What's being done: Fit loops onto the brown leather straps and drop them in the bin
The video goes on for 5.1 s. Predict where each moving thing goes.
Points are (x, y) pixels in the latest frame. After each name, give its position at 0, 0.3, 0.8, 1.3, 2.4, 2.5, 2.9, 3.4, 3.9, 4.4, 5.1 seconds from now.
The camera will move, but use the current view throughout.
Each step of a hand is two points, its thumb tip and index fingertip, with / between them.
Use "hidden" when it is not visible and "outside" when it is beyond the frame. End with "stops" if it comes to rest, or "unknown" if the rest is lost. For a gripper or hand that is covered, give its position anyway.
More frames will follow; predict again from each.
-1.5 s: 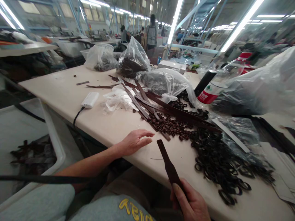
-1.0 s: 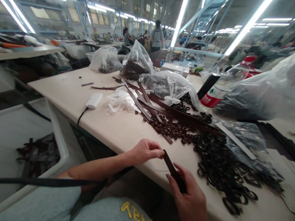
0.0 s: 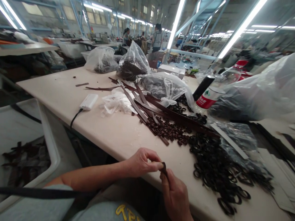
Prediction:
brown leather strap: (165, 174) (165, 176) (164, 178) (172, 170) (172, 169) (171, 169) (172, 170) (169, 173) (170, 172) (169, 171) (172, 175)
small brown leather loop: hidden hidden hidden hidden (169, 141) (171, 151) (167, 165) (167, 163) (168, 163) (167, 163) (172, 170)
left hand: (162, 165)/(162, 169) (164, 176)/(164, 170) (159, 173)/(155, 171) (157, 139)/(159, 138) (171, 140)/(168, 139) (172, 150)/(169, 149) (167, 163)/(165, 164) (172, 163)/(166, 160) (168, 162)/(167, 164) (170, 159)/(169, 160) (175, 172)/(170, 167)
right hand: (165, 174)/(161, 175) (167, 178)/(164, 185) (163, 176)/(162, 183) (170, 172)/(166, 178) (170, 171)/(167, 179) (170, 171)/(167, 179) (170, 171)/(167, 177) (168, 171)/(165, 177) (168, 171)/(165, 176) stops

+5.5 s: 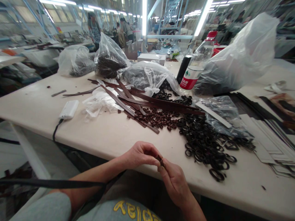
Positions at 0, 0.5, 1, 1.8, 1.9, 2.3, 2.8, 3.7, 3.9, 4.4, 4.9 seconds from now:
brown leather strap: (163, 164) (162, 165) (160, 162) (161, 162) (160, 162) (158, 160) (158, 159) (161, 160) stops
small brown leather loop: (160, 161) (160, 162) (154, 152) (159, 162) (157, 157) (153, 150) (154, 149) (158, 154) (159, 154) (159, 157) (162, 161)
left hand: (162, 166)/(160, 160) (161, 160)/(157, 158) (154, 154)/(152, 151) (161, 163)/(161, 160) (158, 158)/(158, 154) (155, 154)/(154, 149) (154, 151)/(154, 148) (159, 159)/(159, 152) (160, 160)/(160, 153) (161, 163)/(162, 156) (163, 167)/(166, 161)
right hand: (160, 165)/(158, 172) (159, 166)/(157, 171) (158, 164)/(157, 171) (157, 166)/(155, 166) (157, 167)/(156, 168) (156, 167)/(157, 168) (157, 163)/(155, 167) (159, 163)/(158, 171) (159, 164)/(158, 171) (159, 164)/(156, 169) (159, 163)/(152, 160)

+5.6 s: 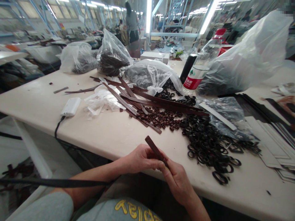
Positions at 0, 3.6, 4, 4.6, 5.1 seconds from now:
brown leather strap: (165, 161) hidden (185, 160) (181, 160) (182, 158)
translucent plastic sleeve: hidden hidden hidden (120, 102) (127, 113)
left hand: (167, 168)/(167, 162) (128, 148)/(129, 135) (132, 133)/(129, 136) (124, 109)/(126, 109) (136, 124)/(138, 126)

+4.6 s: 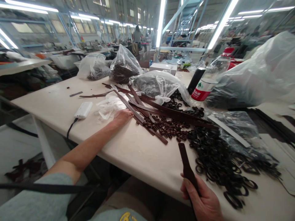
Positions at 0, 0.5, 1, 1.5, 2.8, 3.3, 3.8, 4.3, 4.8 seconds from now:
brown leather strap: (189, 174) (190, 172) (158, 167) (159, 155) (170, 180) (164, 180) (166, 178) (165, 178) (167, 176)
translucent plastic sleeve: (128, 109) (136, 121) (139, 142) (142, 146) (144, 134) stops
left hand: (132, 116)/(134, 116) (144, 132)/(146, 134) (148, 174)/(150, 175) (146, 172)/(149, 166) (151, 139)/(155, 147) (153, 140)/(156, 148) (155, 143)/(156, 148) (154, 144)/(156, 149) (153, 140)/(157, 147)
right hand: (185, 179)/(181, 176) (187, 175)/(181, 174) (154, 158)/(147, 159) (154, 154)/(149, 156) (168, 183)/(163, 185) (164, 184)/(161, 192) (165, 182)/(161, 188) (164, 182)/(160, 185) (166, 181)/(162, 185)

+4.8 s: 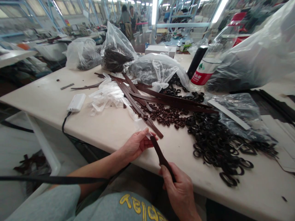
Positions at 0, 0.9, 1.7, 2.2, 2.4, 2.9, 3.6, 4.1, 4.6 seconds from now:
brown leather strap: (164, 163) (165, 164) (165, 163) (164, 163) (164, 163) (165, 169) (166, 167) (162, 163) (161, 162)
translucent plastic sleeve: (141, 124) (140, 124) (139, 125) (138, 128) (138, 129) (141, 138) (151, 134) (144, 124) (147, 125)
left hand: (149, 128)/(154, 135) (147, 128)/(151, 135) (149, 131)/(153, 135) (152, 135)/(154, 137) (153, 136)/(153, 139) (163, 163)/(164, 161) (163, 157)/(164, 157) (159, 149)/(159, 148) (158, 146)/(159, 146)
right hand: (163, 167)/(160, 171) (164, 168)/(160, 167) (164, 167)/(160, 164) (164, 167)/(160, 164) (164, 166)/(159, 164) (161, 168)/(158, 170) (163, 167)/(160, 173) (163, 171)/(160, 177) (162, 171)/(159, 178)

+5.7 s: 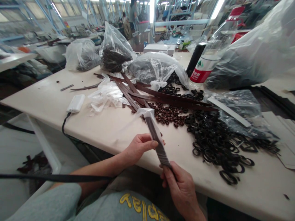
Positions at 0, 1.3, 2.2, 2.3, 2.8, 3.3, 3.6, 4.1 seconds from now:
translucent plastic sleeve: (149, 119) (141, 127) (150, 125) (151, 123) (147, 125) (147, 127) (150, 126) (150, 127)
left hand: (160, 146)/(162, 144) (162, 159)/(162, 152) (160, 148)/(161, 148) (162, 150)/(163, 150) (160, 146)/(161, 147) (159, 145)/(160, 147) (162, 147)/(162, 148) (168, 158)/(171, 158)

